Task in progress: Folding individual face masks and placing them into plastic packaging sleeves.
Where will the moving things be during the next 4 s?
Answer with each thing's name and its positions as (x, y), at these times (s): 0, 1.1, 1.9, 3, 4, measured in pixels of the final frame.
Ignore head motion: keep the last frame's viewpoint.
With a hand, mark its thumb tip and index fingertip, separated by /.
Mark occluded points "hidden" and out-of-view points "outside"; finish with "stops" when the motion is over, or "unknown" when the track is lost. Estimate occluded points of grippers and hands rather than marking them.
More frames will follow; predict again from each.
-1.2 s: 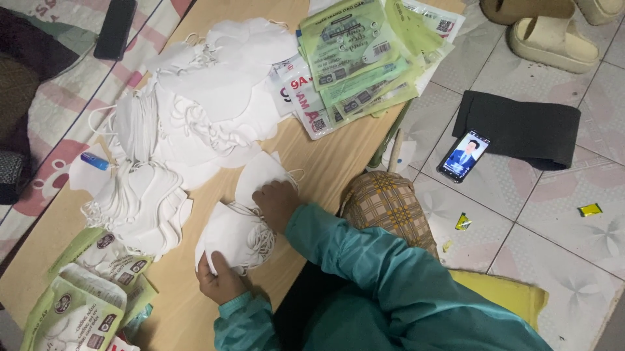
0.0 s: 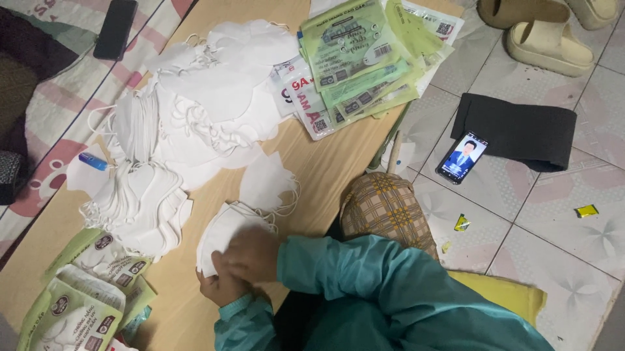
stack of white face masks: (227, 237) (236, 241) (224, 243) (213, 242) (227, 249)
white face mask: (265, 181) (262, 178) (228, 227) hidden hidden
white face mask: hidden hidden (272, 183) (223, 227) hidden
left hand: (213, 253)/(211, 248) (214, 253)/(211, 250) (213, 252)/(223, 252) (199, 271)/(203, 254) (208, 264)/(201, 256)
right hand: (230, 260)/(242, 263) (262, 186)/(262, 185) (241, 236)/(237, 233) (214, 266)/(210, 261) (244, 208)/(247, 183)

